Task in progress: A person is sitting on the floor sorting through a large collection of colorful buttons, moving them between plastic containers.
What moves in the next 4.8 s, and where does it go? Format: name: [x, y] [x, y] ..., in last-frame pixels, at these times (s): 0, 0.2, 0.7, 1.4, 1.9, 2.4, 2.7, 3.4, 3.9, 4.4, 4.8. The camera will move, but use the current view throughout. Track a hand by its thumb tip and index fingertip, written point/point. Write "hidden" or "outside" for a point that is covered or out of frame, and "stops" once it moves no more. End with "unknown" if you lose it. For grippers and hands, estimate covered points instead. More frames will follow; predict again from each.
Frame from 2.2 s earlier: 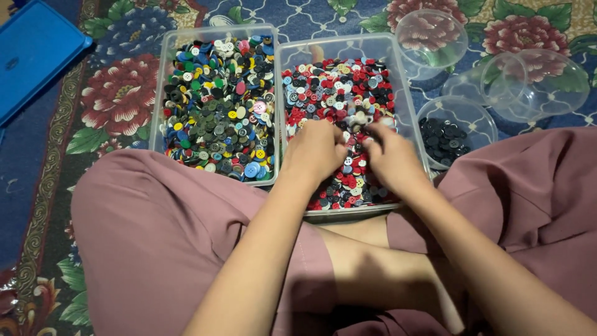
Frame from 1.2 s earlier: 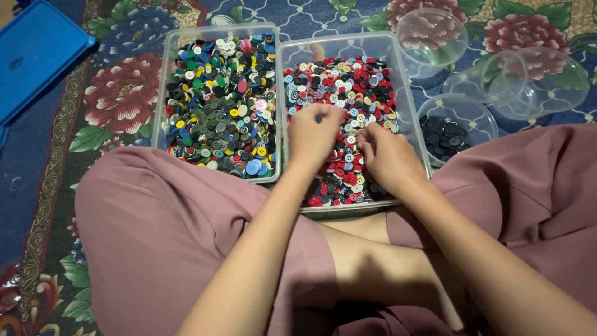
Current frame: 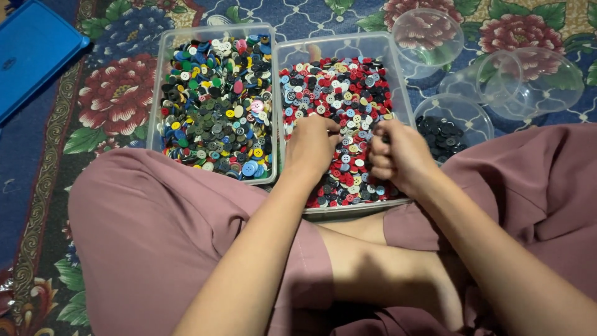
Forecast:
handful of black buttons: [385, 138] [394, 136] [383, 148] [381, 143] [372, 145] hidden hidden hidden hidden hidden [366, 144]
handful of black buttons: hidden hidden hidden [317, 116] [311, 123] [310, 128] [319, 128] hidden hidden hidden [311, 124]
left hand: [335, 138]/[339, 130] [332, 135]/[339, 131] [325, 121]/[331, 117] [333, 108]/[332, 110] [330, 111]/[330, 113] [305, 102]/[309, 113] [317, 94]/[336, 99] [328, 105]/[347, 126] [353, 126]/[354, 125] [330, 115]/[337, 124] [305, 100]/[318, 102]
right hand: [379, 123]/[380, 130] [390, 118]/[393, 129] [373, 117]/[364, 126] [355, 147]/[356, 143] [357, 155]/[352, 146] [357, 156]/[353, 155] [355, 165]/[353, 157] [364, 127]/[366, 122] [360, 131]/[360, 122] [354, 143]/[355, 137] [351, 158]/[350, 147]

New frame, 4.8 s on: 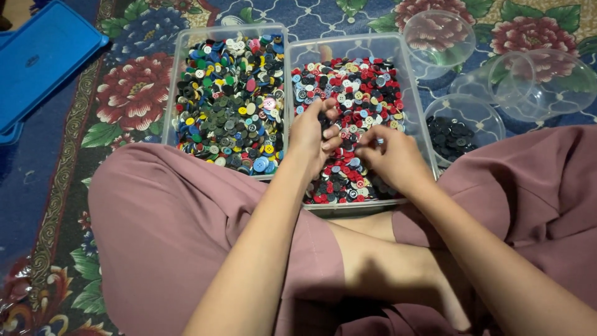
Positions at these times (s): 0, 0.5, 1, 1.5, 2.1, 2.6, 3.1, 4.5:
handful of black buttons: [378, 144] [383, 135] hidden hidden hidden hidden hidden [464, 100]
left hand: [318, 99]/[331, 101] [353, 128]/[351, 132] [350, 113]/[350, 117] [338, 105]/[348, 120] [342, 121]/[340, 139] [342, 120]/[349, 130] [346, 119]/[354, 131] [439, 90]/[457, 89]
right hand: [362, 157]/[362, 146] [365, 146]/[366, 132] [381, 120]/[374, 129] [363, 126]/[362, 137] [347, 148]/[343, 142] [362, 124]/[353, 127] [370, 122]/[363, 118] [474, 90]/[460, 93]

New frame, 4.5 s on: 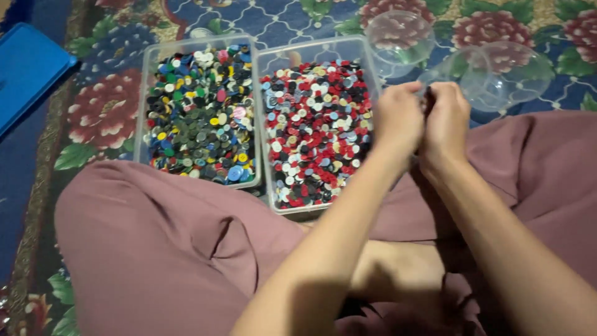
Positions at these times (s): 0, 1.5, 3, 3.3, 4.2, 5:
left hand: [404, 92]/[422, 90] [399, 124]/[414, 43] [311, 119]/[317, 124] [303, 136]/[311, 118] [312, 139]/[313, 138] [316, 114]/[312, 118]
right hand: [436, 90]/[424, 94] [449, 123]/[457, 92] [365, 138]/[350, 128] [350, 142]/[345, 135] [338, 137]/[337, 133] [330, 143]/[327, 136]

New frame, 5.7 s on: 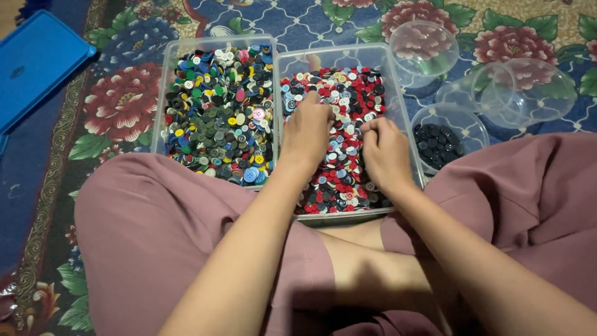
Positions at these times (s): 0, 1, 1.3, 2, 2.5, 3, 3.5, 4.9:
left hand: [329, 121]/[329, 120] [330, 102]/[332, 103] [337, 121]/[335, 117] [316, 93]/[332, 110] [323, 128]/[331, 123] [323, 146]/[322, 149] [313, 99]/[323, 102] [325, 151]/[332, 147]
right hand: [371, 133]/[363, 134] [355, 131]/[355, 125] [355, 121]/[359, 122] [381, 112]/[380, 124] [383, 111]/[378, 135] [366, 134]/[357, 123] [334, 151]/[332, 143] [340, 157]/[340, 145]

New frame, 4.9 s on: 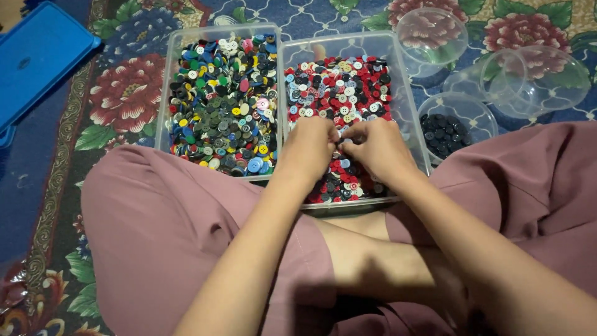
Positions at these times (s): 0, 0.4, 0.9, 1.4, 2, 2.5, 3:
small bunch of black buttons: hidden hidden [396, 135] [386, 137] [372, 142] hidden hidden
left hand: [329, 144]/[336, 141] [334, 149]/[336, 149] [335, 144]/[338, 146] [340, 148]/[339, 153] [316, 105]/[318, 113] [282, 90]/[325, 97] [339, 107]/[334, 115]
right hand: [344, 151]/[344, 138] [349, 141]/[349, 138] [393, 109]/[395, 124] [381, 107]/[371, 118] [352, 148]/[355, 149] [355, 155]/[353, 146] [394, 108]/[380, 127]

